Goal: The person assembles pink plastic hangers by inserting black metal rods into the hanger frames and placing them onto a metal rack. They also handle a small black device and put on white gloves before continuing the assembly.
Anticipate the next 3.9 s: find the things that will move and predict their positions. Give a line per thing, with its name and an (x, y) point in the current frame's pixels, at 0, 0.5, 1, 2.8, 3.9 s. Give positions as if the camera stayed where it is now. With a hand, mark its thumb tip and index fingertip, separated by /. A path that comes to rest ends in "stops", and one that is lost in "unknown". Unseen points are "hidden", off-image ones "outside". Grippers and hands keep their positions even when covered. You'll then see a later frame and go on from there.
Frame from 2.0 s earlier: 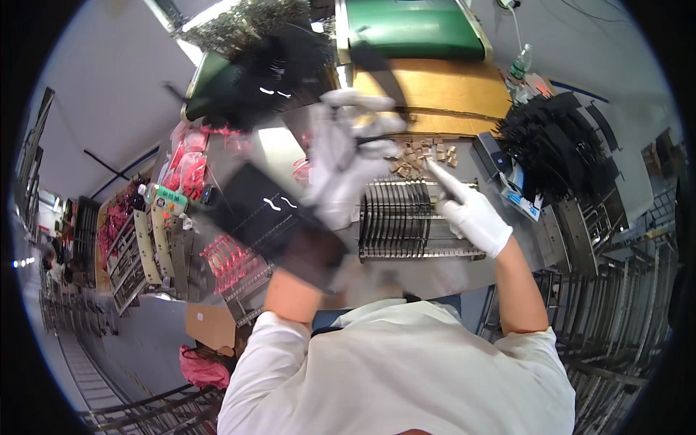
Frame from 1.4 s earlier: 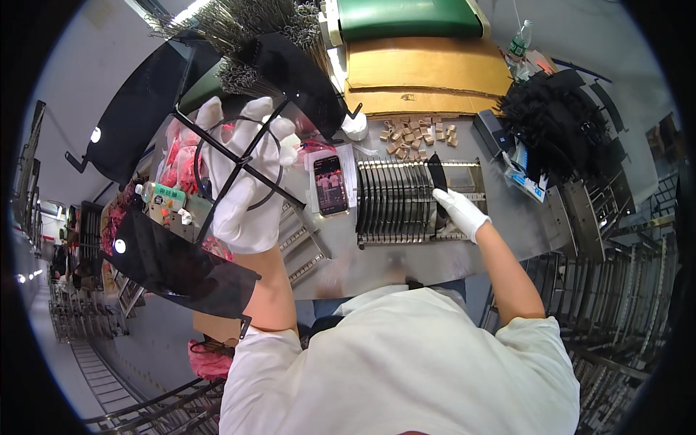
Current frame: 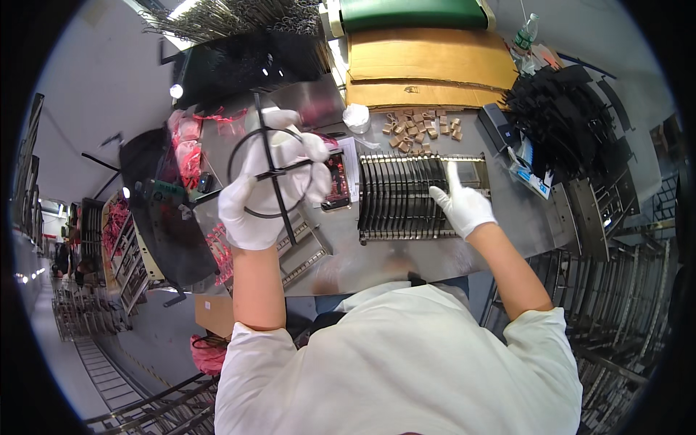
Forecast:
black plastic ring-and-cross sprue: (272, 173) (245, 216) (256, 213) hidden hidden
dark curved visor lens: (248, 65) (466, 138) (451, 175) hidden hidden
dark curved visor lens: (161, 207) (169, 121) (179, 139) hidden hidden
left hand: (230, 183)/(293, 114) (178, 177)/(297, 188) (183, 181)/(295, 199) (459, 195)/(442, 153) (464, 194)/(443, 151)
right hand: (432, 192)/(453, 163) (457, 176)/(446, 168) (447, 188)/(445, 189) (417, 156)/(419, 127) (422, 160)/(422, 138)

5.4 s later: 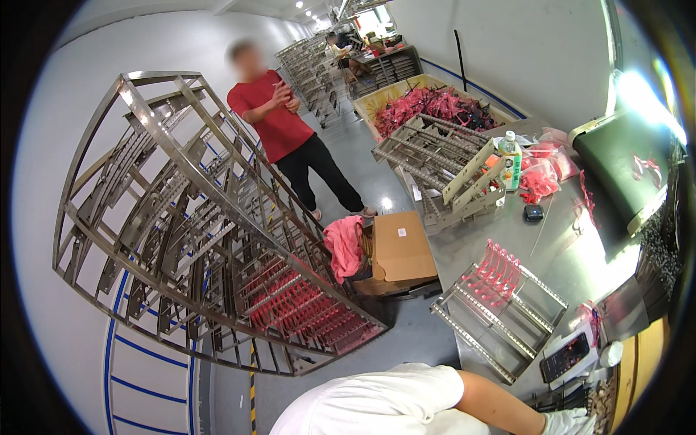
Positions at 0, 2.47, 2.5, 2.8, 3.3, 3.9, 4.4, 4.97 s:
pink lens pair on a sprue: (582, 201) (582, 201) (582, 201) (582, 201) (582, 201) (582, 202) (591, 187) (617, 214)
left hand: outside outside/(589, 418) outside/(589, 418) outside/(595, 415) (543, 363)/(557, 340) (525, 366)/(536, 353) (527, 365)/(535, 353) (560, 286)/(567, 267)
right hand: (579, 423)/(595, 414) outside/(592, 430) outside/(592, 430) outside/(595, 434) (589, 323)/(600, 299) (583, 218)/(585, 210) (609, 224)/(612, 216) (631, 297)/(639, 282)

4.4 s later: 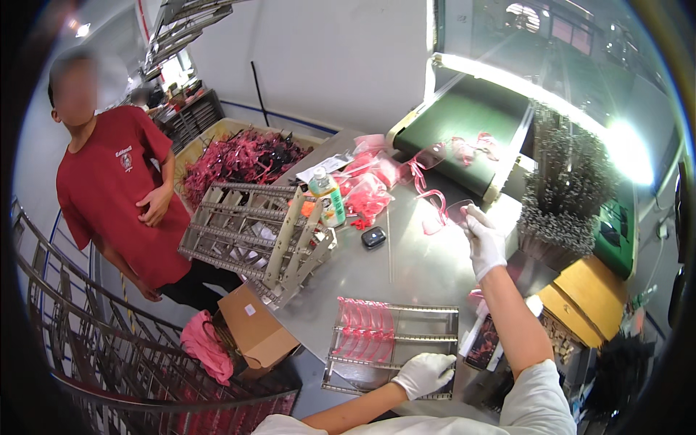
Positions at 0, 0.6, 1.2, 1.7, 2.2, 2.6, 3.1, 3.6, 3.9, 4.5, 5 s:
pink lens pair on a sprue: (433, 196) (501, 263) (596, 280) (644, 167) (541, 91) (474, 70) (387, 260) (437, 307) (449, 301) (484, 301) (496, 296)
metal rack with pink lenses: (391, 348) (394, 355) (394, 355) (394, 355) (394, 355) (394, 355) (394, 355) (388, 356) (383, 358) (386, 356) (378, 394)
left hand: (451, 371)/(452, 358) (445, 322)/(444, 306) (521, 357)/(548, 297) (560, 271)/(620, 189) (498, 210)/(497, 146) (465, 214)/(452, 145) (329, 318)/(321, 290) (336, 355)/(347, 338) (341, 355)/(340, 337) (335, 367)/(330, 354) (311, 328)/(282, 300)
right hand: (467, 217)/(466, 206) (538, 300)/(540, 281) (572, 315)/(584, 296) (616, 247)/(626, 226) (602, 268)/(609, 254) (587, 260)/(645, 221) (406, 287)/(391, 272) (441, 336)/(438, 318) (447, 334)/(448, 318) (474, 333)/(476, 315) (482, 325)/(486, 307)

